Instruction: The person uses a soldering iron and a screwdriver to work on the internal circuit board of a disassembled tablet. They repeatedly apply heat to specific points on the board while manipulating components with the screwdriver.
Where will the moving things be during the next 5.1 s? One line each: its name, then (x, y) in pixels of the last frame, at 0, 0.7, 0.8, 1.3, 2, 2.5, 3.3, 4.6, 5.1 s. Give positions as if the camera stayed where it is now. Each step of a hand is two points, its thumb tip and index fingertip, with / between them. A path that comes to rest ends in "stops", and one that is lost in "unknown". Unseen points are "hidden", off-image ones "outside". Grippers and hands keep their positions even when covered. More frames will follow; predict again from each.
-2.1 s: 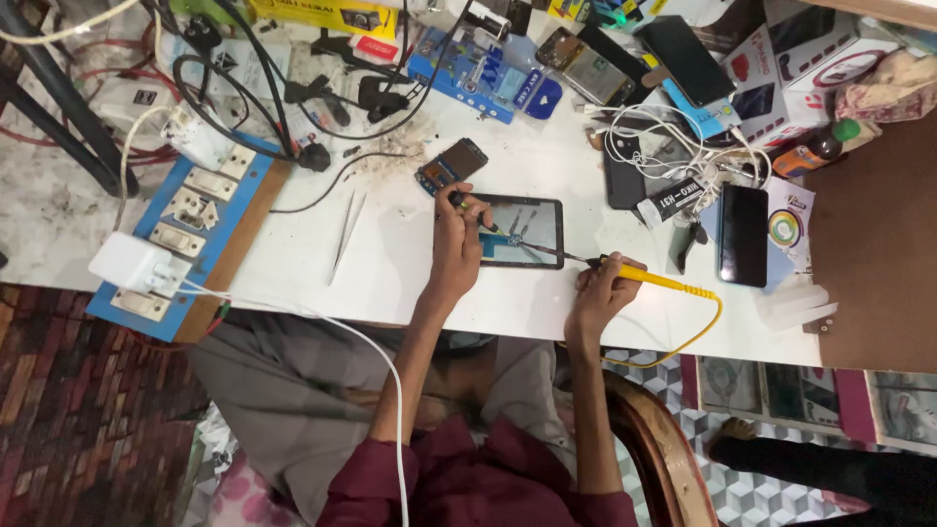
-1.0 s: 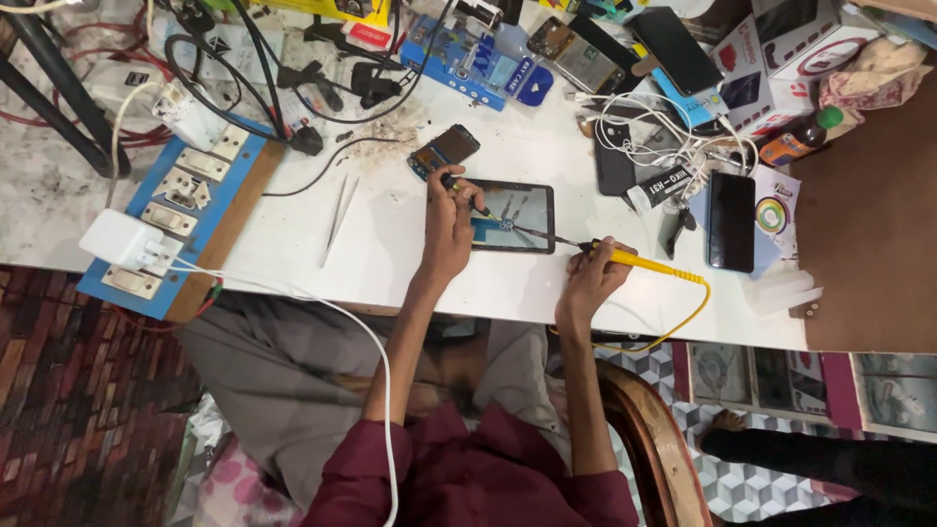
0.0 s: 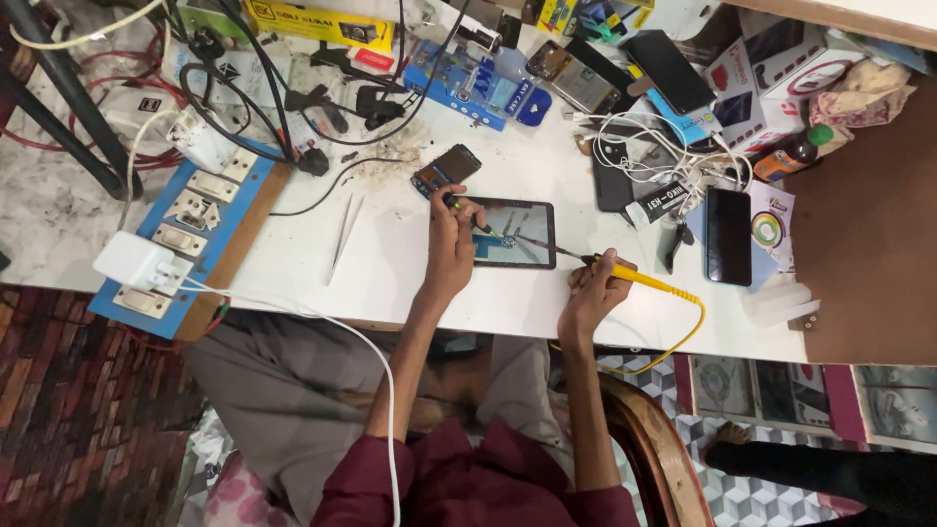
left hand: (465, 205)/(466, 192) (465, 206)/(467, 193) (465, 205)/(465, 193) (465, 205)/(465, 191) (462, 205)/(463, 192) (461, 206)/(462, 193) (456, 210)/(459, 197) (451, 210)/(457, 196) (439, 207)/(447, 190)
right hand: (612, 254)/(603, 263) (621, 261)/(612, 267) (620, 261)/(613, 266) (605, 255)/(601, 268) (598, 252)/(596, 262) (601, 256)/(596, 265) (607, 258)/(603, 270) (605, 255)/(601, 262) (592, 252)/(591, 260)

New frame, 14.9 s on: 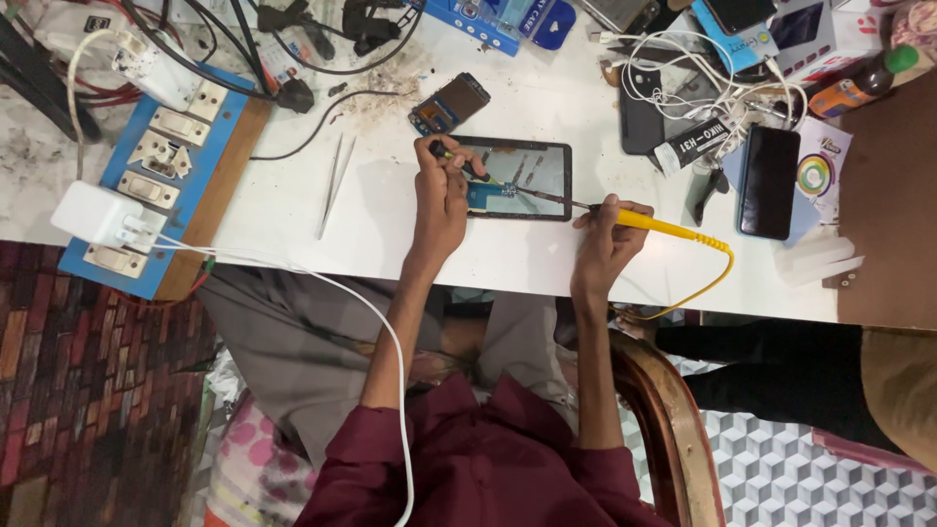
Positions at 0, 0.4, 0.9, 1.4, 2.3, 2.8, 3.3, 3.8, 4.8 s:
right hand: (616, 198)/(613, 204) (621, 200)/(616, 207) (616, 195)/(613, 202) (624, 199)/(618, 205) (619, 201)/(617, 207) (612, 201)/(624, 205) (639, 205)/(624, 212) (629, 205)/(620, 213) (630, 205)/(624, 211)

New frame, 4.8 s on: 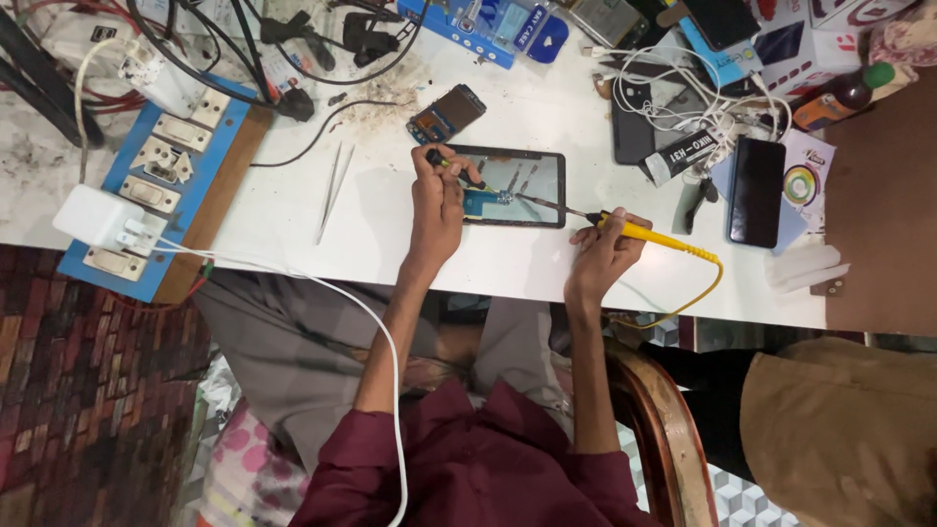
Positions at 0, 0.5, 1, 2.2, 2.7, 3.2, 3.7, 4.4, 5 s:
green and black screwdriver: (457, 171) (456, 173) (456, 169) (453, 174) (461, 173) (454, 170) (455, 174) (443, 200) (429, 192)
left hand: (449, 164)/(452, 158) (450, 162)/(453, 157) (449, 162)/(452, 157) (451, 158)/(450, 150) (461, 164)/(458, 158) (451, 158)/(452, 153) (452, 161)/(452, 156) (455, 196)/(454, 192) (409, 209)/(439, 194)

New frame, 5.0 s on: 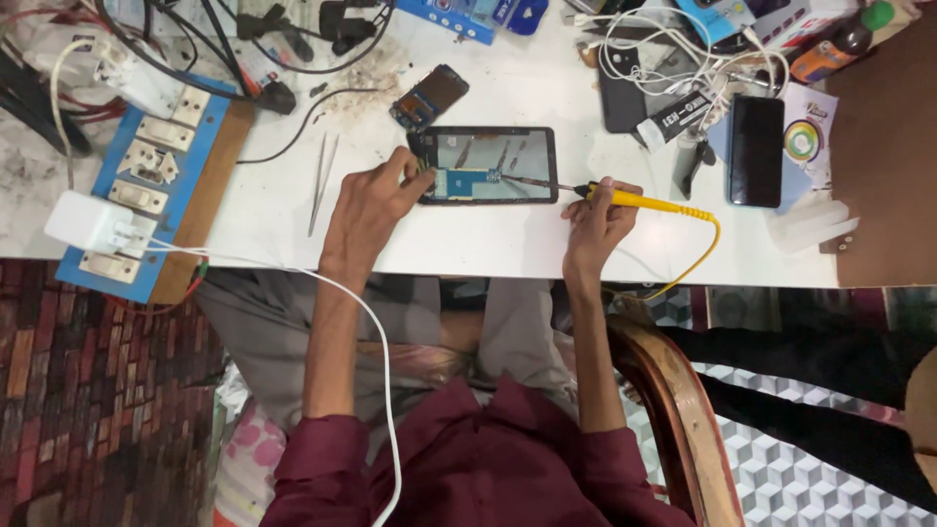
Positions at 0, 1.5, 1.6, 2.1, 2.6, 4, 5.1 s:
yellow soldering iron: (622, 198) (634, 211) (634, 203) (599, 160) (595, 185) (711, 269) (525, 293)
green and black screwdriver: (417, 165) (346, 156) stops
left hand: (401, 187)/(429, 169) (625, 226)/(621, 205) (644, 221)/(639, 198) (613, 177)/(611, 163) (617, 193)/(618, 176) (721, 290)/(742, 266) (534, 288)/(547, 286)
right hand: (609, 181)/(604, 187) (564, 204)/(590, 191) (557, 204)/(593, 184) (547, 254)/(573, 235) (608, 265)/(628, 268) (916, 311)/(895, 310) (715, 293)/(727, 299)

